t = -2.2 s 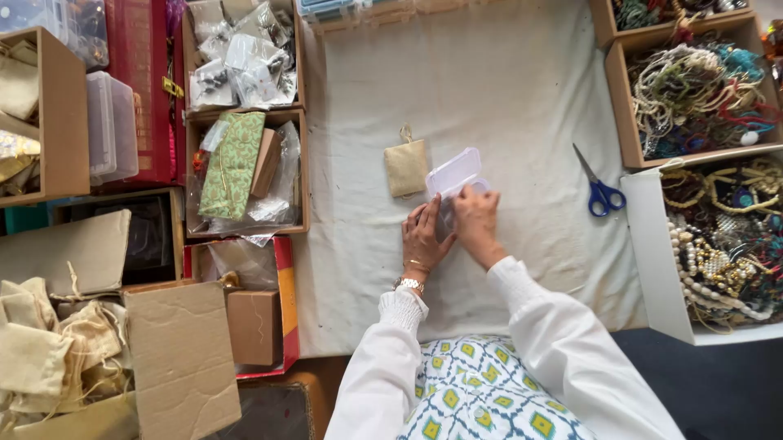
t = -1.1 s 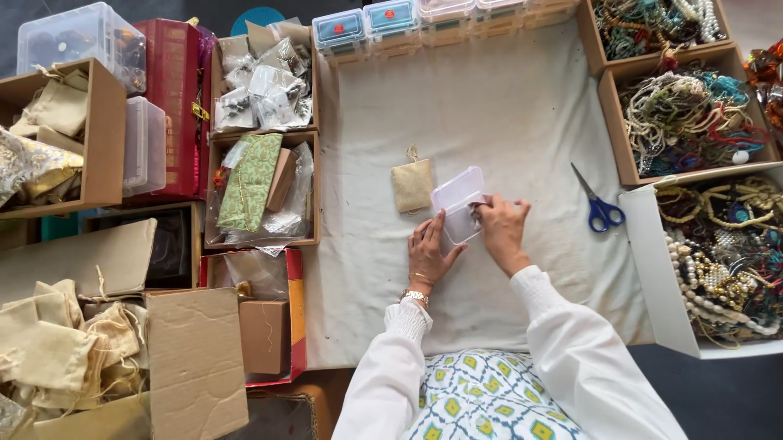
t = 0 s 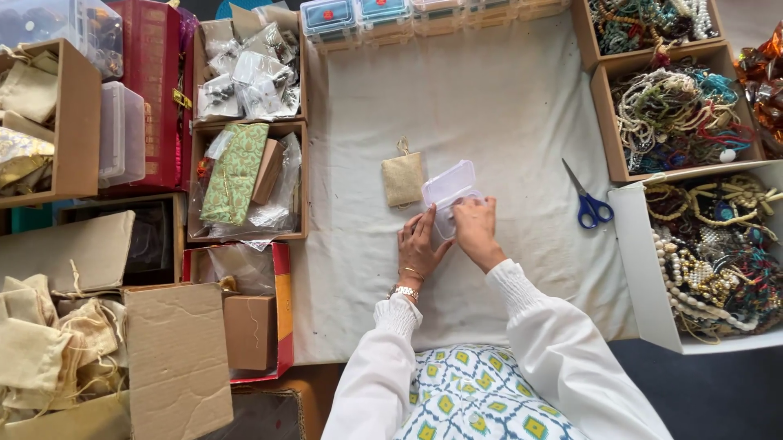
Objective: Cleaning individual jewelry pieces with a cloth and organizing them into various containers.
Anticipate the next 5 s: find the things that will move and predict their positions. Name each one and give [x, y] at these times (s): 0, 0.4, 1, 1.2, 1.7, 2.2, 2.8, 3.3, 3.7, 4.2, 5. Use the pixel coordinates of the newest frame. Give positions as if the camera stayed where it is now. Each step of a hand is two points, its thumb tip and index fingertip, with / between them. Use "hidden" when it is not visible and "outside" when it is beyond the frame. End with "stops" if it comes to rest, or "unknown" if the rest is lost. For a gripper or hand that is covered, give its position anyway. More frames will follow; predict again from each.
pale pink cleaning cloth: [462, 210] [460, 211] [462, 209] [463, 208] [457, 212] [447, 223] [461, 210] [457, 213] [442, 223] [450, 218] [463, 211]
right hand: [455, 223]/[456, 216] [464, 211]/[461, 207] [446, 222]/[440, 219] [466, 203]/[463, 204] [464, 211]/[460, 207] [458, 225]/[450, 220] [468, 208]/[461, 205] [463, 213]/[458, 212] [446, 223]/[442, 221] [445, 220]/[439, 220] [468, 210]/[463, 206]

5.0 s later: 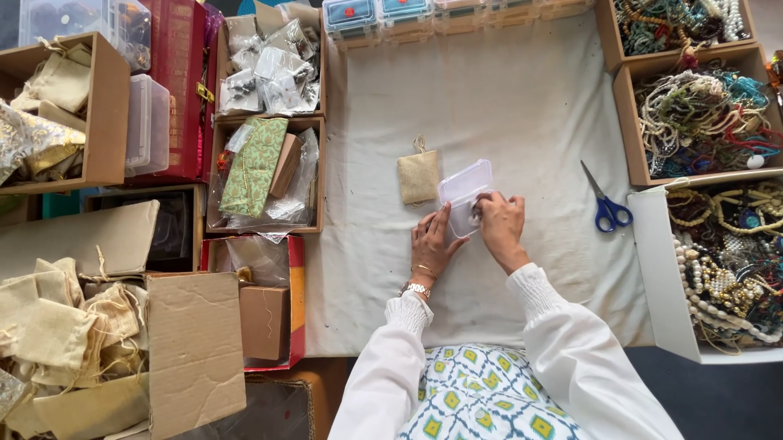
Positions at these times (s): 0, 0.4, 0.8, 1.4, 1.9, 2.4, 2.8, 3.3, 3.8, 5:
pale pink cleaning cloth: [477, 210] [466, 218] [456, 218] [468, 212] [478, 208] [465, 212] [455, 215] [494, 194] [537, 171] [550, 177]
left hand: [468, 241]/[447, 202] [464, 243]/[446, 204] [462, 245]/[446, 204] [462, 242]/[447, 204] [466, 241]/[446, 204] [462, 243]/[450, 203] [460, 242]/[445, 204] [459, 243]/[448, 204] [464, 238]/[447, 202] [452, 222]/[446, 212]
right hand: [482, 210]/[477, 205] [470, 223]/[465, 221] [463, 213]/[457, 210] [457, 221]/[454, 217] [486, 202]/[481, 201] [458, 219]/[459, 217] [463, 222]/[462, 209] [460, 220]/[461, 216] [557, 174]/[556, 167] [485, 212]/[481, 207]

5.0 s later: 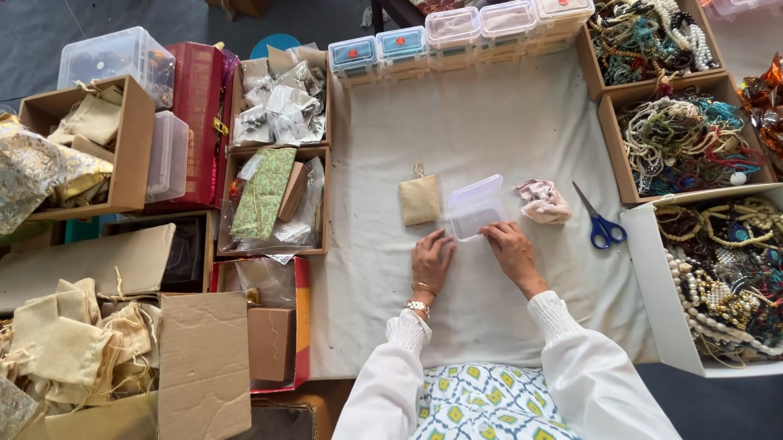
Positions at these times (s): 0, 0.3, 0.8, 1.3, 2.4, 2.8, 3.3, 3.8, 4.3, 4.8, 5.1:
beige drawstring pouch: [420, 199] [421, 198] [423, 193] [411, 244] [469, 223] [472, 225] [480, 237] [481, 232] [482, 232] [479, 227] [479, 217]
left hand: [455, 246]/[449, 237] [445, 221]/[424, 202] [425, 214]/[412, 195] [396, 253]/[400, 246] [458, 227]/[459, 223] [456, 227]/[458, 221] [455, 238]/[468, 227] [448, 229]/[451, 213] [468, 233]/[472, 232] [463, 231]/[462, 219] [464, 217]/[451, 199]
right hand: [486, 236]/[482, 231] [486, 237]/[481, 232] [486, 238]/[482, 234] [481, 239]/[481, 223] [487, 223]/[479, 216] [489, 223]/[483, 210] [492, 221]/[486, 213] [498, 227]/[495, 223] [496, 227]/[495, 227] [495, 226]/[494, 206] [494, 218]/[505, 200]

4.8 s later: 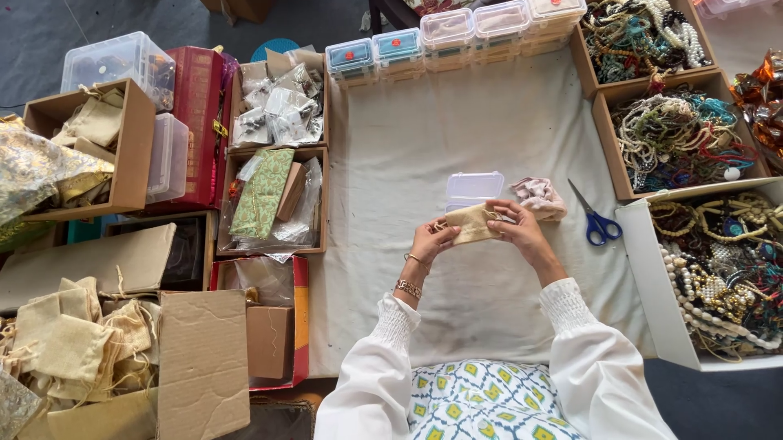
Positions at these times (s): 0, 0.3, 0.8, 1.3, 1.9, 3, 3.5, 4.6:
left hand: [458, 228]/[457, 217] [459, 215]/[445, 197] [454, 218]/[440, 200] [454, 217]/[453, 208] [454, 216]/[455, 209] [465, 235]/[465, 226] [458, 240]/[463, 232] [434, 230]/[432, 237]
right hand: [488, 223]/[488, 203] [488, 215]/[499, 197] [482, 217]/[493, 199] [478, 217]/[488, 207] [479, 218]/[488, 209] [481, 235]/[477, 227] [481, 230]/[491, 215] [490, 223]/[499, 215]

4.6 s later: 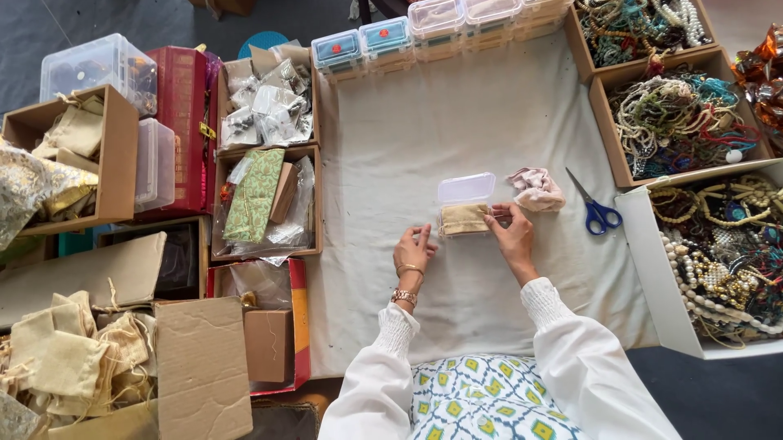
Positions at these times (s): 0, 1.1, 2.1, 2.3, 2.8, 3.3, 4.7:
small clear plastic box with hinged lid: [466, 204] [465, 205] [466, 206] [465, 207] [465, 205] [466, 214] [467, 221]
left hand: [430, 225]/[428, 232] [446, 223]/[439, 219] [436, 218]/[432, 213] [440, 220]/[432, 213] [451, 229]/[449, 219] [462, 231]/[456, 213] [446, 230]/[425, 218]

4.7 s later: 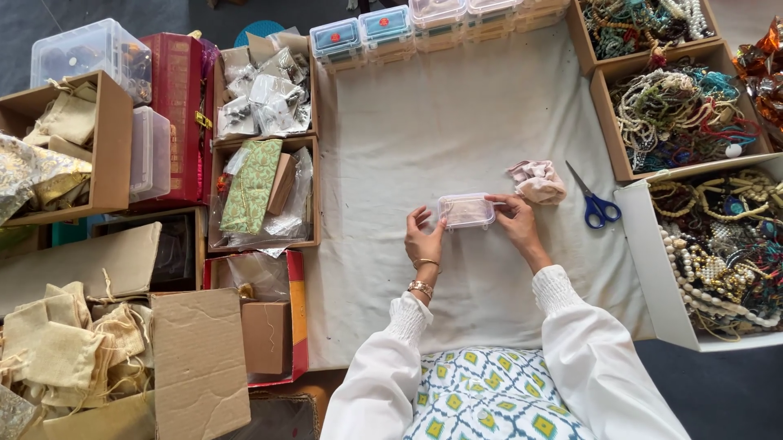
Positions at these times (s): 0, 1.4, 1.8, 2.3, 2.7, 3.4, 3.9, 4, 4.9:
pale pink cleaning cloth: [537, 182] [537, 182] [537, 182] [537, 182] [537, 182] [535, 174] [537, 177] [537, 177] [467, 200]
left hand: [445, 220]/[424, 208] [448, 219]/[447, 206] [446, 222]/[447, 206] [452, 228]/[445, 207] stops
right hand: [493, 211]/[486, 197] [478, 219]/[478, 203] [480, 228]/[477, 204] [486, 230]/[476, 205] [497, 210]/[496, 197] [522, 193]/[543, 167] [475, 226]/[473, 211] [480, 224]/[475, 210] [469, 223]/[461, 210]

